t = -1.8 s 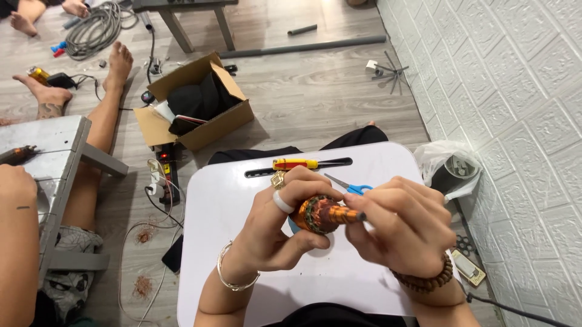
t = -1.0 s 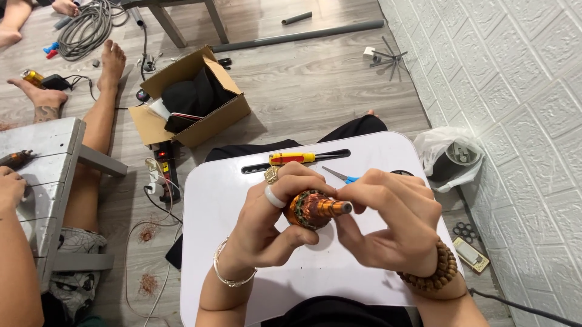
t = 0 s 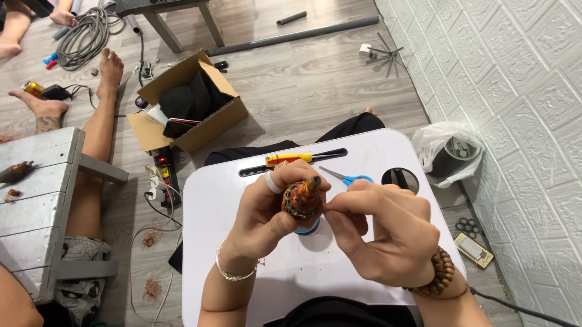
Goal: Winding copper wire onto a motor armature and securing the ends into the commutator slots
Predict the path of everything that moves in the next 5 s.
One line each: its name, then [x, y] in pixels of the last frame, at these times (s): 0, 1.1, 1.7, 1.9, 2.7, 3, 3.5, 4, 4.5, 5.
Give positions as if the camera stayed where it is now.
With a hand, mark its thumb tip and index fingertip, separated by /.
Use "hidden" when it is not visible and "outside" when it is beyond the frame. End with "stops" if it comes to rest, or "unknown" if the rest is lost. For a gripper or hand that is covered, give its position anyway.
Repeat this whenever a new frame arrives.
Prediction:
copper-wound motor armature: [302, 200] [312, 204] [320, 205] [318, 207] [317, 203] [315, 202] [312, 204] [311, 205] [315, 204] [317, 203]
left hand: [291, 219]/[319, 182] [294, 210]/[335, 207] [304, 210]/[338, 209] [298, 208]/[342, 215] [299, 209]/[343, 206] [298, 210]/[339, 205] [295, 204]/[336, 209] [290, 202]/[331, 218] [297, 205]/[334, 215] [301, 202]/[332, 213]
right hand: [330, 212]/[333, 210] [330, 234]/[326, 223] [333, 225]/[339, 217] [350, 213]/[358, 213] [339, 224]/[329, 219] [339, 214]/[340, 208] [336, 224]/[337, 216] [335, 225]/[332, 222] [317, 226]/[316, 231] [321, 233]/[320, 225]

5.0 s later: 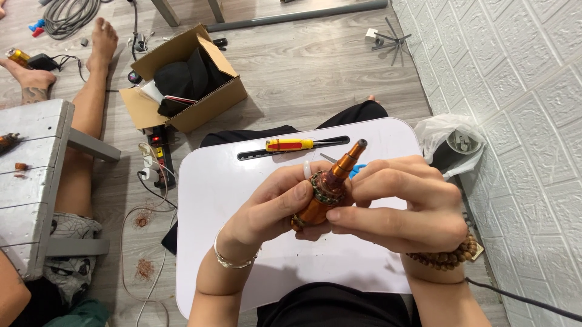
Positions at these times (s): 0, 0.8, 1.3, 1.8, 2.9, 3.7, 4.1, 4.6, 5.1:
copper-wound motor armature: [327, 189] [319, 183] [322, 182] [321, 182] [313, 186] [309, 192] [305, 189] [310, 189] [308, 176]
left hand: [312, 187]/[342, 200] [301, 186]/[344, 183] [308, 192]/[343, 178] [308, 193]/[339, 177] [296, 193]/[338, 181] [301, 217]/[329, 188] [293, 213]/[327, 183] [287, 197]/[333, 189] [303, 192]/[336, 172]
right hand: [331, 220]/[330, 212] [348, 196]/[354, 192] [354, 189]/[358, 187] [348, 194]/[351, 190] [340, 200]/[345, 202] [340, 219]/[346, 210] [341, 211]/[345, 203] [350, 211]/[354, 201] [339, 195]/[341, 187]

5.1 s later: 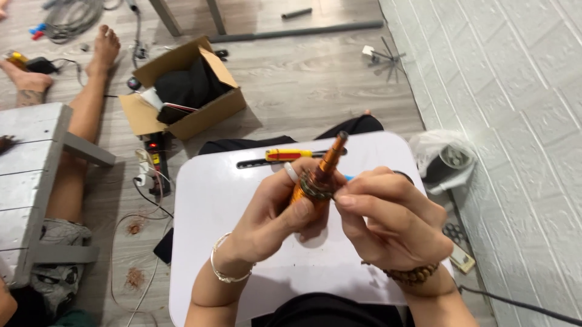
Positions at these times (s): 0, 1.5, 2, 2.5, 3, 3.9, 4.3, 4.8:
copper-wound motor armature: [316, 186] [315, 197] [312, 199] [312, 194] [310, 195] [307, 192] [299, 193] [291, 196]
left hand: [312, 202]/[341, 184] [306, 217]/[341, 202] [308, 226]/[331, 187] [315, 220]/[327, 183] [312, 220]/[322, 176] [303, 217]/[322, 173] [294, 220]/[320, 179] [287, 224]/[311, 178]
right hand: [345, 206]/[347, 198] [345, 223]/[351, 218] [338, 225]/[346, 220] [344, 218]/[340, 205] [339, 215]/[341, 209] [336, 204]/[343, 199] [332, 211]/[329, 194] [319, 222]/[321, 197]

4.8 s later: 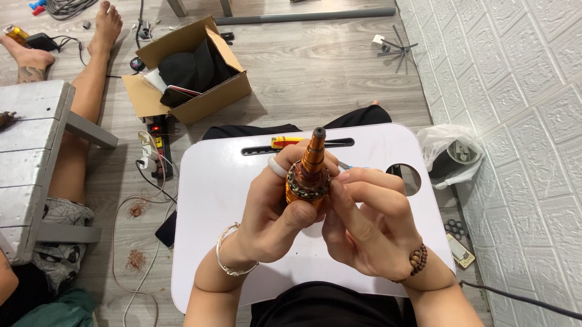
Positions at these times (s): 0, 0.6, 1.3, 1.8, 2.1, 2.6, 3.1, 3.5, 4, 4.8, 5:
copper-wound motor armature: [307, 181] [317, 183] [310, 178] [309, 180] [312, 181] [316, 183] [318, 188] [318, 184] [321, 186] [325, 181] [327, 185]
left hand: [305, 209]/[327, 164] [315, 213]/[328, 161] [304, 200]/[332, 163] [297, 198]/[336, 179] [300, 200]/[337, 185] [305, 208]/[338, 166] [310, 216]/[338, 174] [313, 212]/[341, 170] [317, 213]/[338, 171] [308, 189]/[349, 189] [309, 193]/[353, 182]
right hand: [333, 210]/[337, 184] [337, 203]/[340, 195] [343, 197]/[339, 190] [352, 198]/[346, 189] [341, 216]/[336, 199] [341, 219]/[336, 203] [343, 210]/[341, 209] [344, 209]/[344, 207] [343, 209]/[344, 208] [347, 203]/[359, 147] [344, 203]/[344, 163]

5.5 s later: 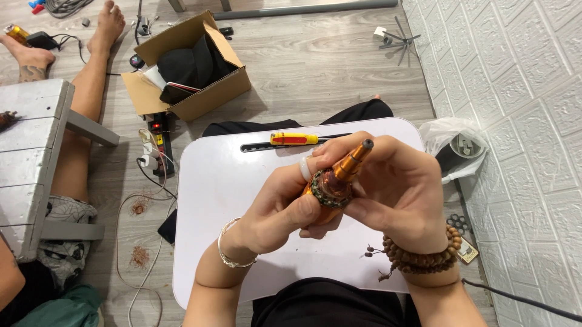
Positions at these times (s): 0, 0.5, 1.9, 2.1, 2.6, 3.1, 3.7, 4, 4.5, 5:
copper-wound motor armature: [330, 187] [333, 194] [316, 190] [314, 192] [313, 189] [312, 181] [307, 190] [311, 187] [314, 184] [317, 181]
left hand: [316, 200]/[348, 192] [318, 208]/[360, 197] [318, 218]/[341, 180] [318, 223]/[336, 169] [317, 216]/[335, 171] [315, 207]/[330, 156] [294, 213]/[339, 193] [303, 207]/[339, 188] [308, 208]/[342, 171] [315, 206]/[342, 162]
right hand: [349, 203]/[349, 168] [347, 215]/[348, 172] [337, 227]/[350, 217] [337, 221]/[342, 218] [333, 215]/[336, 208] [328, 209]/[331, 202] [338, 203]/[339, 204] [330, 204]/[333, 205] [332, 199]/[338, 202] [334, 204]/[336, 203]

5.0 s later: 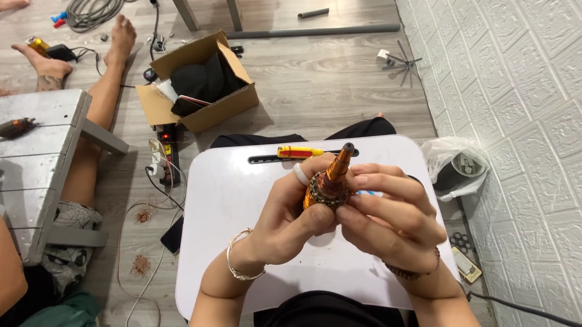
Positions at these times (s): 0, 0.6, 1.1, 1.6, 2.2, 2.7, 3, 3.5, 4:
copper-wound motor armature: [326, 190] [328, 186] [326, 192] [324, 190] [331, 194] [334, 194] [335, 194] [341, 187] [341, 196]
left hand: [325, 212]/[349, 173] [325, 207]/[347, 172] [322, 213]/[351, 182] [316, 204]/[353, 191] [314, 199]/[356, 196] [318, 198]/[368, 186] [313, 193]/[343, 165] [325, 203]/[347, 159] [334, 221]/[347, 168]
right hand: [342, 212]/[344, 210] [343, 212]/[344, 205] [338, 211]/[348, 213] [345, 224]/[352, 220] [349, 198]/[333, 159] [344, 208]/[343, 165] [344, 209]/[340, 164] [353, 205]/[347, 163] [348, 214]/[349, 176]

